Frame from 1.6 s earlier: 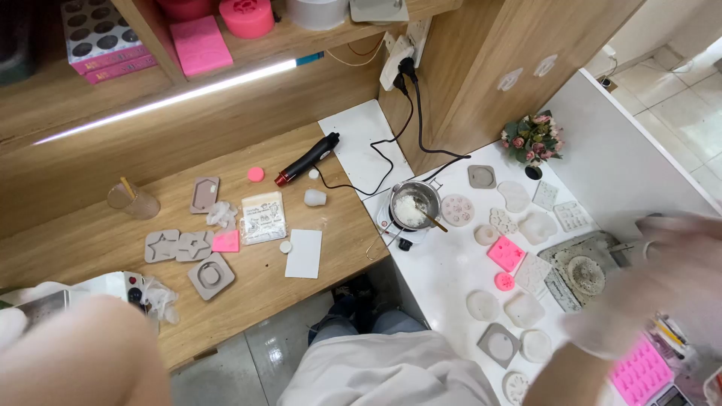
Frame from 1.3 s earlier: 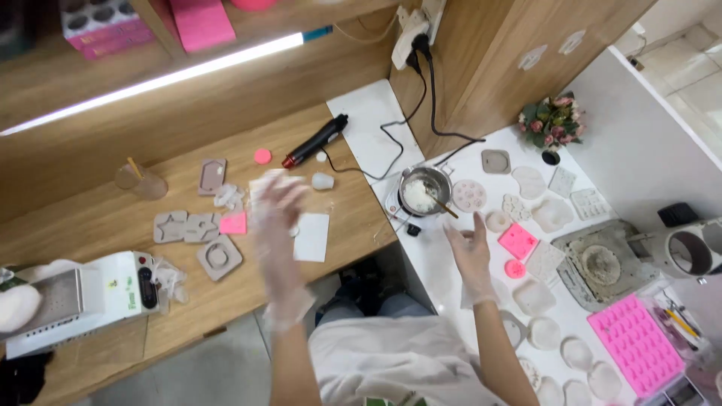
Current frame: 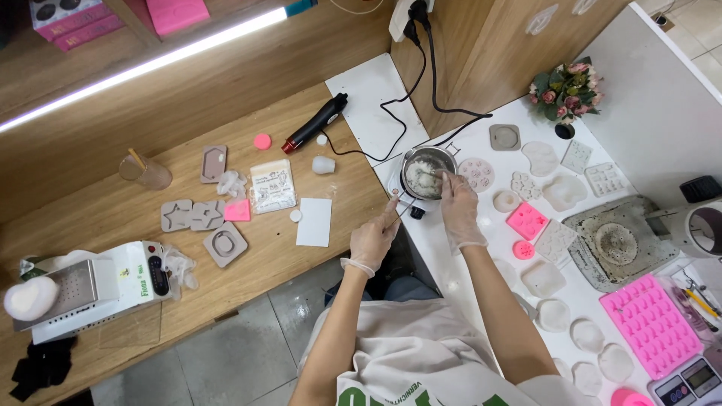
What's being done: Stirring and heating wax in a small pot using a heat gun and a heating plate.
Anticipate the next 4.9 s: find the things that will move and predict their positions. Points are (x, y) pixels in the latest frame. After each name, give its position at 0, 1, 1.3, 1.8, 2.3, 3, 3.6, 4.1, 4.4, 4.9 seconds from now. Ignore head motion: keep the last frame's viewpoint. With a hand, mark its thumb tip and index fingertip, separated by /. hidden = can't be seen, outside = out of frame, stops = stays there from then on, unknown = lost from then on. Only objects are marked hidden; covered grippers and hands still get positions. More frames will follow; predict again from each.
gold metal stirring spoon: (434, 175) (441, 171) (451, 177) (441, 177) (451, 174) (451, 173) (449, 177) (437, 178) (437, 174) (446, 172)
right hand: (444, 176)/(438, 179) (455, 171)/(446, 172) (469, 170)/(457, 174) (460, 172)/(448, 175) (469, 166)/(457, 170) (465, 165)/(455, 170) (460, 164)/(453, 172) (454, 168)/(446, 175) (456, 168)/(447, 174) (459, 167)/(451, 171)

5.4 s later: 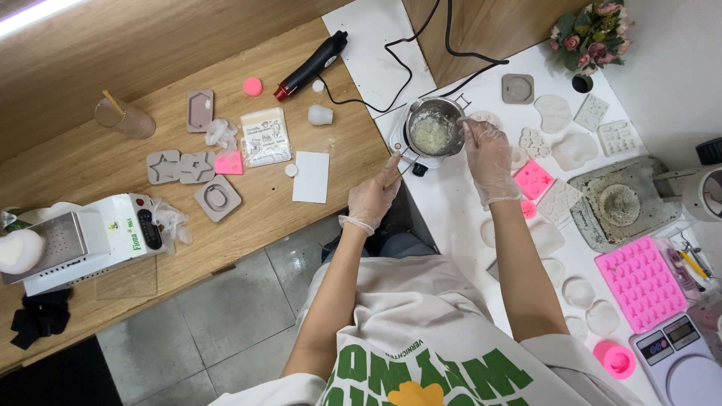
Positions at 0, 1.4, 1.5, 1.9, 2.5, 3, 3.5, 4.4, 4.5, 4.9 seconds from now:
gold metal stirring spoon: (457, 122) (444, 120) (440, 123) (438, 126) (440, 129) (450, 119) (439, 120) (441, 112) (437, 115) (434, 115)
right hand: (466, 125)/(459, 126) (455, 132)/(447, 125) (454, 135)/(445, 129) (450, 141)/(440, 129) (446, 134)/(441, 130) (452, 129)/(450, 118) (447, 129)/(444, 122) (447, 116)/(443, 112) (445, 117)/(442, 113) (444, 118)/(437, 117)

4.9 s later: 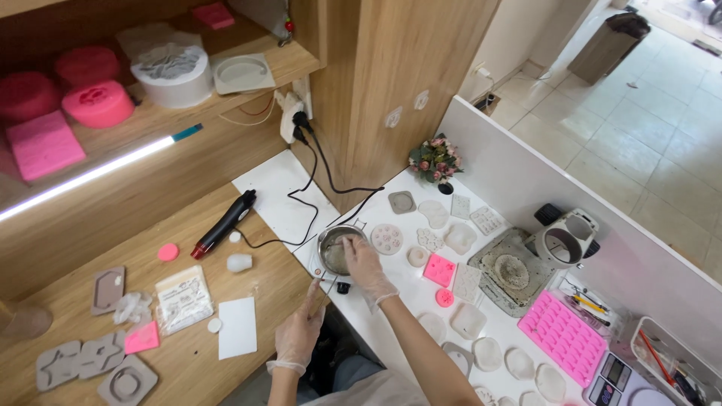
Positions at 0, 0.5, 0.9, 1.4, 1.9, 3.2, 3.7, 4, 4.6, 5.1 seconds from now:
gold metal stirring spoon: (337, 242) (335, 251) (342, 255) (342, 259) (346, 260) (349, 264) (351, 264) (355, 261) (363, 263) (358, 250)
left hand: (320, 314)/(315, 281) (324, 312)/(319, 283) (324, 313)/(319, 284) (325, 310)/(319, 281) (325, 309)/(319, 282) (310, 300)/(312, 274) (308, 301)/(312, 275) (308, 302)/(311, 276) (311, 307)/(313, 278) (317, 311)/(315, 282)
right hand: (344, 243)/(340, 243) (342, 247)/(339, 251) (350, 249)/(343, 253) (352, 255)/(346, 260) (355, 255)/(348, 263) (362, 257)/(355, 264) (365, 259)/(358, 267) (363, 258)/(357, 264) (367, 257)/(364, 267) (365, 252)/(363, 255)

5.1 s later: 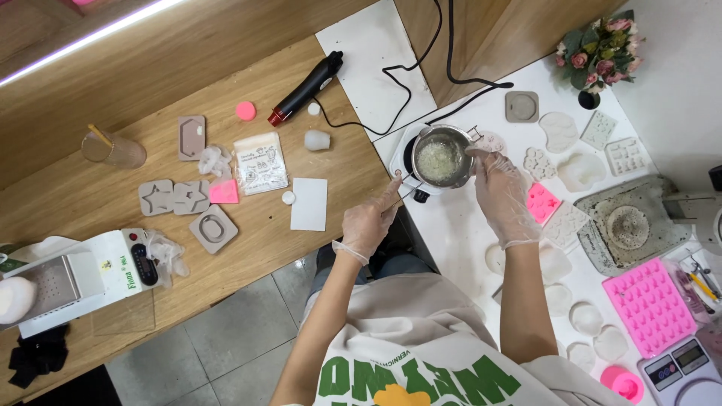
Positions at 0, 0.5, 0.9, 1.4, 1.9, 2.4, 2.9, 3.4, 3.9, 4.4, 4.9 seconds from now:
gold metal stirring spoon: (466, 158) (461, 163) (463, 167) (465, 166) (456, 176) (451, 149) (457, 146) (450, 150) (454, 148) (463, 146) (485, 144)
left hand: (396, 210)/(401, 179) (400, 219)/(403, 186) (401, 218)/(402, 186) (402, 217)/(401, 184) (402, 215)/(404, 185) (403, 214)/(406, 184) (406, 214)/(408, 182) (408, 214)/(411, 182) (408, 212)/(410, 183) (412, 200)/(415, 174) (413, 204)/(414, 177)
right hand: (476, 164)/(470, 165) (468, 167)/(470, 177) (472, 170)/(466, 172) (475, 168)/(467, 172) (465, 171)/(461, 183) (461, 157)/(449, 155) (462, 153)/(455, 149) (454, 153)/(453, 152) (456, 146)/(457, 147) (479, 128)/(468, 142) (501, 133)/(487, 137)

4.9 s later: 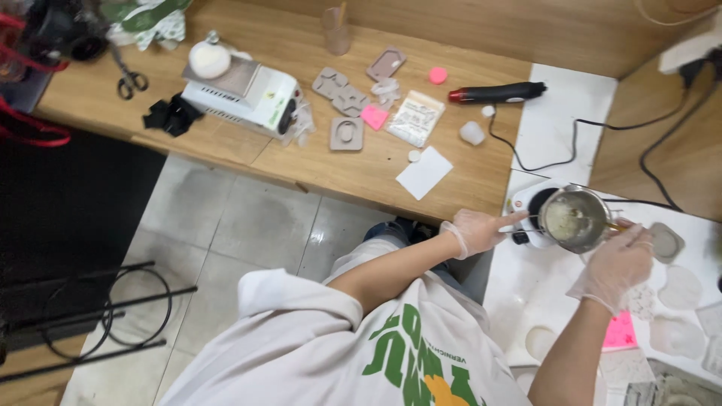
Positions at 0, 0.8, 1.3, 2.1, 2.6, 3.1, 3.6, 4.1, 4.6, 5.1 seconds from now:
gold metal stirring spoon: (610, 226) (591, 214) (596, 215) (585, 203) (579, 201) (572, 199) (577, 202) (574, 204) (562, 209) (570, 210)
right hand: (636, 225)/(616, 222) (612, 216)/(594, 210) (608, 218)/(597, 216) (599, 204)/(590, 202) (593, 202)/(584, 201) (587, 202)/(578, 201) (592, 206)/(583, 204) (589, 204)/(579, 204) (582, 205)/(570, 205) (584, 210)/(573, 210)

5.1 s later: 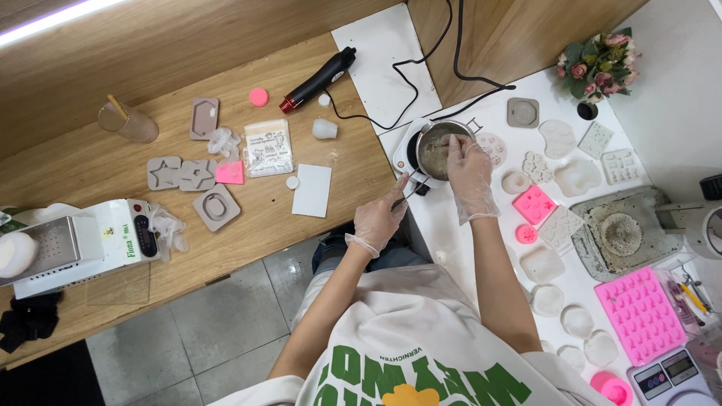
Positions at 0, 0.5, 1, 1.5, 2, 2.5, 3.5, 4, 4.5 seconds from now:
gold metal stirring spoon: (443, 147) (438, 144) (440, 144) (440, 144) (439, 153) (440, 147) (464, 157) (457, 155) (461, 150)
right hand: (452, 140)/(446, 144) (447, 138)/(443, 142) (446, 140)/(442, 142) (443, 137)/(443, 149) (445, 141)/(451, 156) (450, 140)/(447, 147) (483, 155)/(472, 158) (477, 155)/(471, 156) (471, 145)/(471, 147)

